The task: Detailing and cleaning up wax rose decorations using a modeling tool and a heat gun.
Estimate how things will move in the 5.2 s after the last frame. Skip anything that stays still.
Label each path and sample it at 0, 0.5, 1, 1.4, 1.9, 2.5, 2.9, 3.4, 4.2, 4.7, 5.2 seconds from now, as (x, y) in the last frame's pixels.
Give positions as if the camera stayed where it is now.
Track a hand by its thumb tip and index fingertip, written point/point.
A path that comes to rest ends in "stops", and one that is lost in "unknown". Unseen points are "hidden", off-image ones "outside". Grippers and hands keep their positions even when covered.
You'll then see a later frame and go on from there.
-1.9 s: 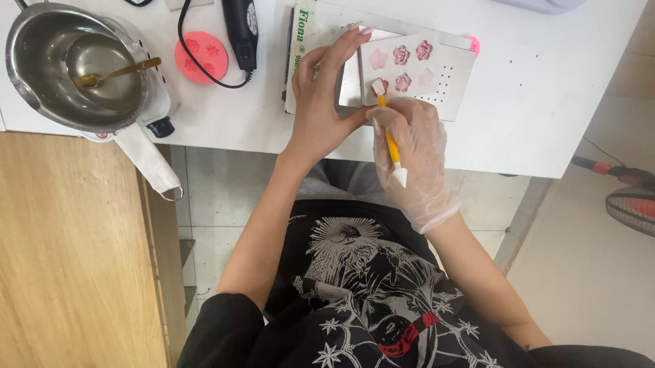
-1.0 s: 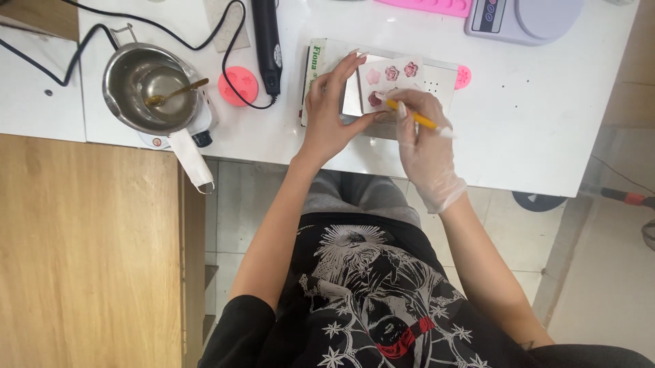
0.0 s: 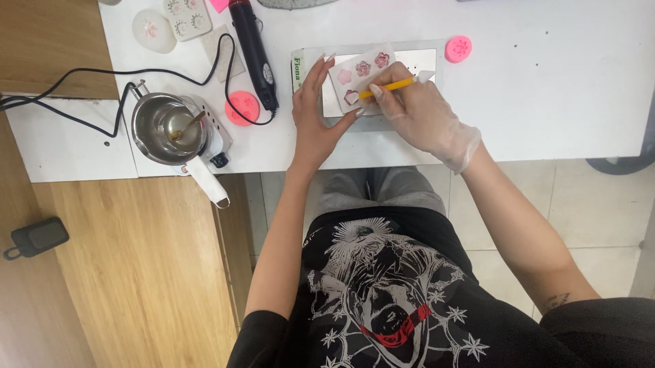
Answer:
yellow modeling tool with white tips: (392, 87) (391, 88) (394, 67) (394, 72) (394, 81) (398, 82) (402, 81) (404, 84) (405, 84) (398, 87) (398, 88)
right hand: (378, 90)/(378, 87) (378, 88)/(379, 87) (375, 69)/(377, 74) (374, 75)/(380, 82) (376, 81)/(380, 87) (380, 80)/(382, 88) (384, 76)/(386, 86) (385, 81)/(387, 89) (387, 78)/(387, 85) (378, 83)/(382, 88) (378, 82)/(385, 90)

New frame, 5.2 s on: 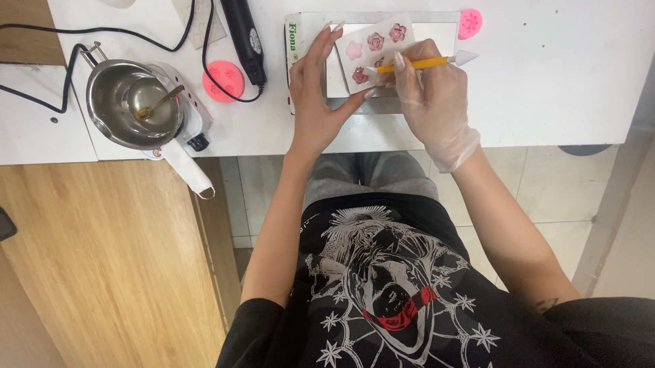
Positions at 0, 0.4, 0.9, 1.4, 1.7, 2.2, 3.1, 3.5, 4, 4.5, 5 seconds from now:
yellow modeling tool with white tips: (420, 63) (419, 63) (418, 63) (418, 64) (419, 66) (417, 67) (382, 115) (420, 80) (410, 80) (416, 74) (403, 80)
right hand: (398, 55)/(403, 66) (396, 55)/(400, 64) (396, 56)/(401, 65) (395, 56)/(399, 64) (397, 58)/(401, 64) (394, 59)/(399, 64) (366, 104)/(367, 93) (398, 67)/(399, 74) (387, 71)/(393, 76) (391, 67)/(396, 72) (382, 74)/(387, 71)

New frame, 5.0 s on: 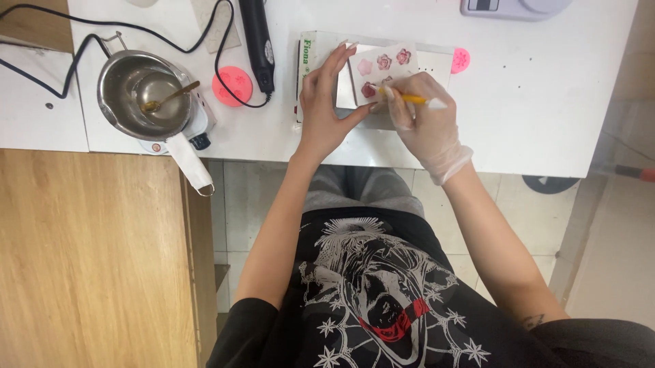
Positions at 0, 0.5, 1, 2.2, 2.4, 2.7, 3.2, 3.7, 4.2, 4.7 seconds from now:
yellow modeling tool with white tips: (407, 97) (412, 86) (423, 80) (425, 73) (426, 71) (422, 70) (421, 71) (424, 71) (420, 88) (423, 89)
right hand: (389, 90)/(393, 89) (395, 82)/(396, 84) (407, 76)/(404, 80) (404, 67)/(407, 77) (404, 63)/(410, 76) (399, 66)/(407, 77) (398, 68)/(405, 79) (402, 66)/(408, 78) (397, 81)/(405, 89) (402, 82)/(406, 88)

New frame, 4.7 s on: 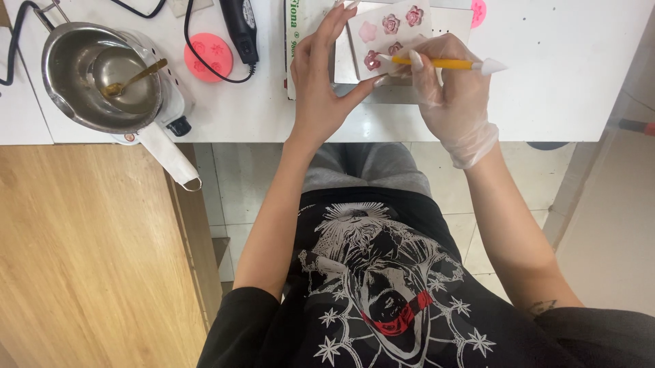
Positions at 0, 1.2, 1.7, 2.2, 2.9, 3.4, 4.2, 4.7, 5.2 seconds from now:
yellow modeling tool with white tips: (440, 63) (438, 48) (439, 49) (463, 52) (459, 70) (469, 69) (467, 75) (439, 69) (433, 63)
white silicone mold with pink wax roses: (392, 37) (388, 39) (388, 38) (390, 37) (391, 42) (390, 36) (379, 22) (378, 7) (380, 5)
left hand: (377, 82)/(339, 17) (373, 87)/(336, 12) (375, 87)/(336, 10) (378, 85)/(337, 6) (377, 86)/(337, 5) (379, 81)/outside (369, 70)/outside (368, 55)/outside (371, 50)/outside
right hand: (414, 54)/(418, 61) (413, 39)/(416, 48) (414, 39)/(415, 49) (449, 40)/(437, 45) (449, 62)/(435, 61) (470, 67)/(452, 45) (470, 68)/(454, 52) (441, 65)/(431, 42) (435, 63)/(426, 40)

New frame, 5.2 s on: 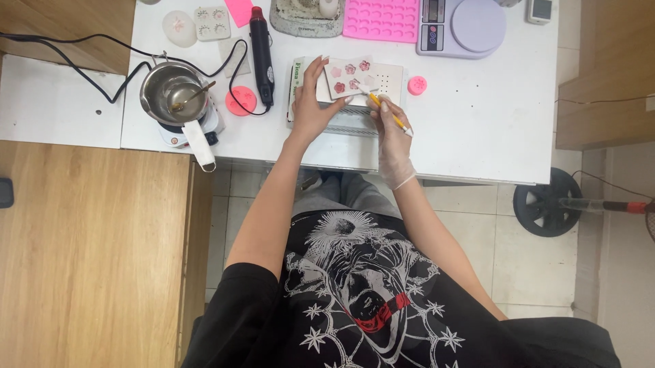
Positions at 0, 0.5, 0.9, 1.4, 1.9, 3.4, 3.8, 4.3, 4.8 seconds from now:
yellow modeling tool with white tips: (387, 109) (389, 113) (400, 110) (375, 114) (372, 115) (359, 105) (360, 120) (403, 121) (411, 102)
right hand: (386, 106)/(381, 98) (386, 106)/(381, 100) (397, 107)/(392, 97) (371, 114)/(369, 100) (369, 119)/(366, 106) (354, 130)/(354, 125) (354, 148)/(357, 146) (394, 119)/(384, 108) (402, 100)/(397, 93)

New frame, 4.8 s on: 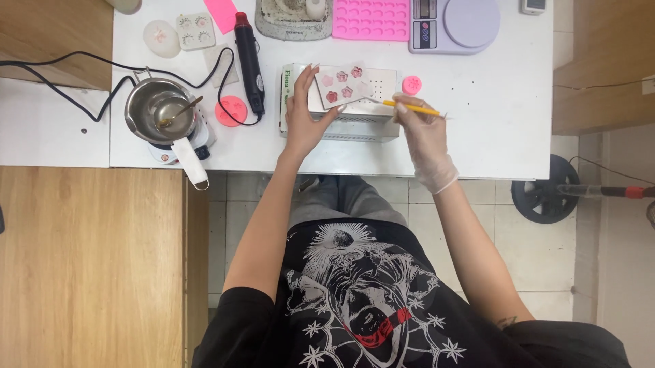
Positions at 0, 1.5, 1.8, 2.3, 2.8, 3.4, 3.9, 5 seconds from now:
yellow modeling tool with white tips: (408, 107) (402, 85) (404, 90) (400, 121) (380, 138) (373, 143) (380, 140) (393, 128)
white silicone mold with pink wax roses: (344, 84) (349, 91) (349, 98) (350, 98) (350, 97) (351, 99) stops
left hand: (340, 113)/(310, 67) (349, 120)/(319, 76) (344, 128)/(316, 82) (343, 128)/(314, 83) (344, 133)/(314, 83) (337, 135)/(313, 88) stops
right hand: (399, 107)/(393, 97) (398, 85)/(391, 88) (404, 82)/(393, 88) (387, 110)/(391, 115) (365, 126)/(373, 126) (361, 132)/(367, 133) (366, 130)/(371, 130) (375, 122)/(383, 126)

